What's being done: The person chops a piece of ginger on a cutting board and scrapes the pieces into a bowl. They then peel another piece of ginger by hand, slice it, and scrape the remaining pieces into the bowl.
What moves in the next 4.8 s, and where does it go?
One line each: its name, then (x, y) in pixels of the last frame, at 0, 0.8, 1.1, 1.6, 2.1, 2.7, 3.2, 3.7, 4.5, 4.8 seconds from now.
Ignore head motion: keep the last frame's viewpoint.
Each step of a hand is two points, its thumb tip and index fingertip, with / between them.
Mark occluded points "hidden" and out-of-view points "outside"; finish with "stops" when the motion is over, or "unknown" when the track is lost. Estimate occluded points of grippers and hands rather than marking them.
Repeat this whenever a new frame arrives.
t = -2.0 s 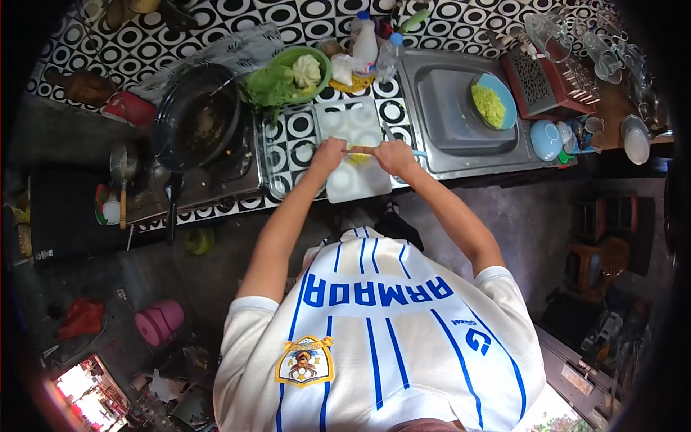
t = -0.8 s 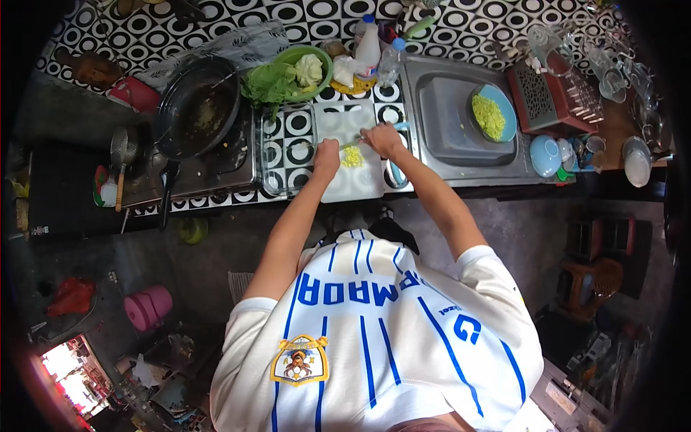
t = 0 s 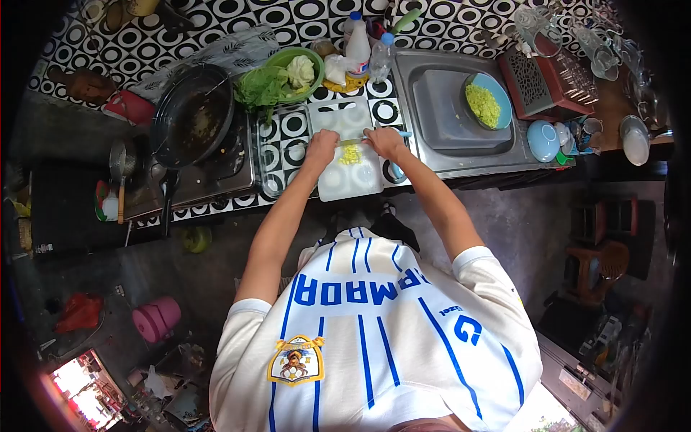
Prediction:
cleaver knife with light blue handle: (363, 139) (365, 145) (358, 142) (364, 151) (362, 162) (363, 161) (363, 162) (361, 154) (358, 142) (343, 136)
left hand: (334, 142)/(336, 141) (335, 152)/(336, 150) (333, 152)/(333, 149) (333, 153)/(334, 150) (333, 155)/(334, 152) (332, 165)/(334, 164) (334, 165)/(336, 164) (331, 159)/(333, 158) stops
right hand: (363, 141)/(370, 136) (369, 148)/(371, 144) (365, 141)/(367, 137) (366, 153)/(369, 148) (370, 165)/(373, 160) (368, 164)/(372, 157) (368, 165)/(372, 156) (366, 150)/(367, 147) (361, 143)/(358, 137) (347, 133)/(344, 126)

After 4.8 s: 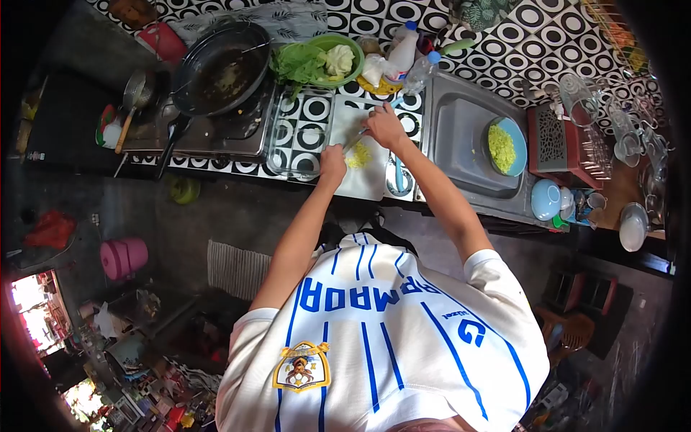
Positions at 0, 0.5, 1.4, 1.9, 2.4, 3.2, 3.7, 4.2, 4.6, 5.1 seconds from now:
cleaver knife with light blue handle: (362, 135) (367, 139) (358, 132) (351, 130) (360, 136) (373, 154) (375, 167) (372, 175) (371, 175) (367, 181)
right hand: (366, 133)/(365, 126) (370, 141)/(370, 134) (362, 129)/(356, 125) (359, 125)/(352, 122) (368, 133)/(364, 128) (383, 152)/(379, 146) (385, 176)/(384, 166) (377, 179)/(381, 176) (373, 178)/(380, 176) (371, 186)/(378, 183)

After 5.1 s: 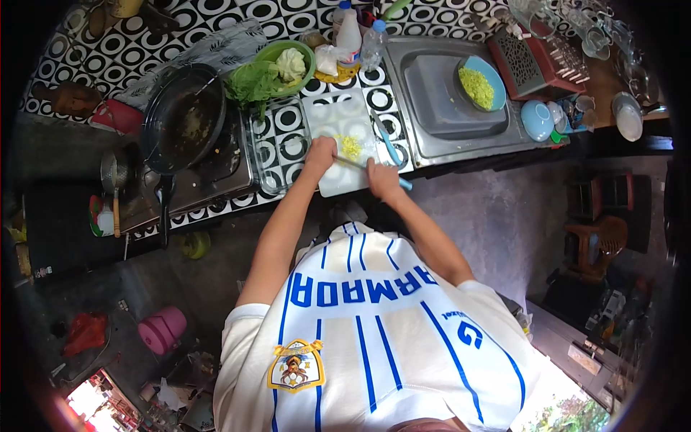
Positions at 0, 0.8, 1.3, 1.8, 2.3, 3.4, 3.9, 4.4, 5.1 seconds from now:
cleaver knife with light blue handle: (363, 167) (361, 142) (346, 126) (340, 130) (354, 127) (388, 148) (393, 148) (404, 150) (501, 123)
white plastic cutting board: (341, 141) (341, 141) (341, 141) (341, 141) (341, 141) (352, 135) (355, 134) (358, 140) (480, 88)
pile of chopped yellow ginger: (350, 147) (350, 147) (350, 147) (350, 147) (350, 147) (360, 138) (363, 135) (365, 140) (489, 87)
left hand: (332, 157)/(334, 155) (337, 162)/(333, 154) (335, 160)/(331, 152) (336, 160)/(331, 156) (346, 172)/(323, 147) (364, 172)/(337, 161) (350, 163)/(346, 156) (349, 176)/(349, 166) (466, 107)/(466, 102)
right hand: (368, 171)/(374, 166) (364, 142)/(366, 130) (349, 133)/(343, 118) (341, 120)/(338, 118) (367, 122)/(362, 115) (394, 160)/(399, 155) (401, 160)/(404, 157) (417, 166)/(412, 153) (506, 143)/(504, 131)

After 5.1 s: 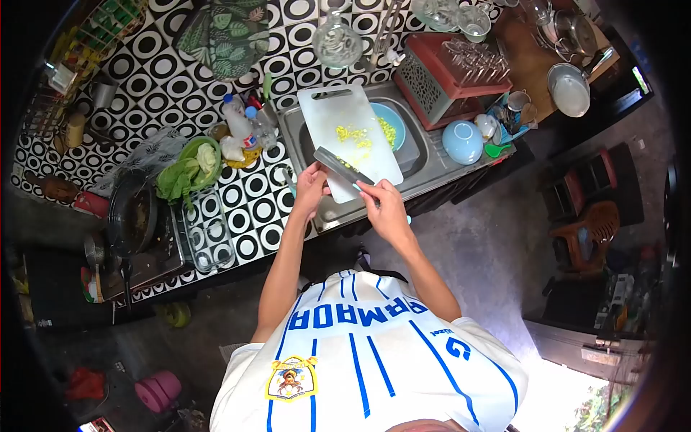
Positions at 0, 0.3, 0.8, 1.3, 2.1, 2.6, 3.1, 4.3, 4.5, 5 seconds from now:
cleaver knife with light blue handle: (354, 176) (370, 168) (362, 138) (387, 125) (367, 132) (375, 137) (327, 185) (348, 152) (358, 146) (365, 146)
white plastic cutting board: (349, 140) (358, 131) (344, 141) (337, 137) (338, 132) (324, 159) (289, 208) (271, 204) stops
pile of chopped yellow ginger: (353, 137) (364, 128) (361, 132) (380, 127) hidden hidden hidden hidden hidden hidden
left hand: (327, 169)/(331, 162) (341, 163)/(344, 156) (333, 170)/(332, 166) (321, 168)/(320, 163) (325, 156)/(326, 152) (303, 188)/(306, 182) (271, 238)/(273, 231) (341, 147)/(343, 143) (354, 141)/(349, 136) (363, 140)/(358, 136)
right hand: (365, 195)/(360, 183) (381, 183)/(376, 174) (373, 152)/(371, 145) (391, 133)/(390, 127) (379, 145)/(376, 139) (382, 152)/(380, 144) (336, 199)/(334, 190) (358, 169)/(355, 156) (373, 149)/(364, 143) (382, 127)/(372, 136)

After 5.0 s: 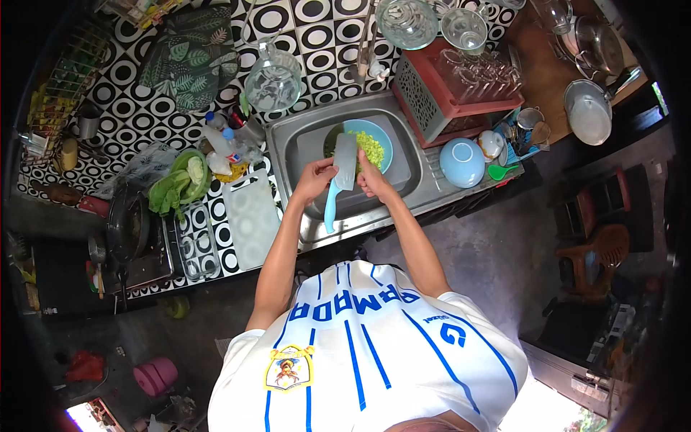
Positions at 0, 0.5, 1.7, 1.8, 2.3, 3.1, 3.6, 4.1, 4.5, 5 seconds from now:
cleaver knife with light blue handle: (342, 173) (334, 167) (355, 162) (353, 161) (343, 169) (330, 176) (287, 201) (272, 217) (298, 206) (278, 208)
white plastic cutting board: (255, 220) (255, 220) (255, 220) (255, 220) (255, 220) (255, 220) (255, 220) (255, 220) (250, 224) (242, 230)
left hand: (338, 167)/(337, 160) (329, 161)/(324, 154) (350, 187)/(346, 174) (344, 187)/(341, 175) (325, 199)/(324, 186) (318, 203)/(316, 191) (283, 227)/(277, 217) (258, 240)/(257, 230) (252, 265)/(245, 239) (210, 240)/(207, 228)
right hand: (362, 152)/(355, 158) (363, 164)/(362, 156) (362, 174)/(371, 159) (355, 181)/(357, 162) (344, 172)/(343, 160) (365, 160)/(377, 148) (333, 178)/(339, 165) (258, 232)/(270, 217) (280, 225)/(285, 211) (251, 229)/(260, 216)

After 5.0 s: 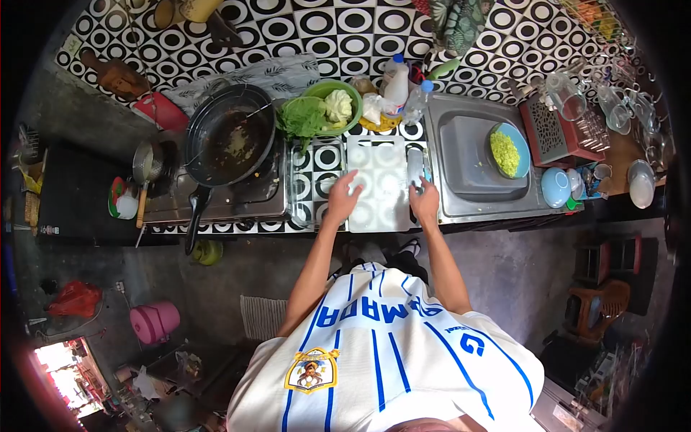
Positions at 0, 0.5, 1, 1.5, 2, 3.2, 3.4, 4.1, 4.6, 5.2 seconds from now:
pale yellow strip of ginger: hidden hidden hidden hidden (356, 141) (371, 161) (366, 162) (364, 168) (360, 167) (354, 157)
left hand: (361, 186)/(355, 171) (322, 156)/(319, 149) (324, 148)/(321, 141) (326, 154)/(323, 146) (348, 142)/(345, 137) (370, 168)/(365, 161) (365, 164)/(356, 153) (360, 166)/(358, 161) (356, 166)/(355, 162) (345, 158)/(346, 156)
right hand: (411, 187)/(421, 177) (335, 124)/(334, 121) (338, 116)/(337, 116) (338, 117)/(333, 115) (362, 137)/(361, 130) (381, 165)/(385, 161) (378, 168)/(383, 164) (374, 173)/(375, 166) (378, 166)/(379, 160) (377, 154)/(379, 150)

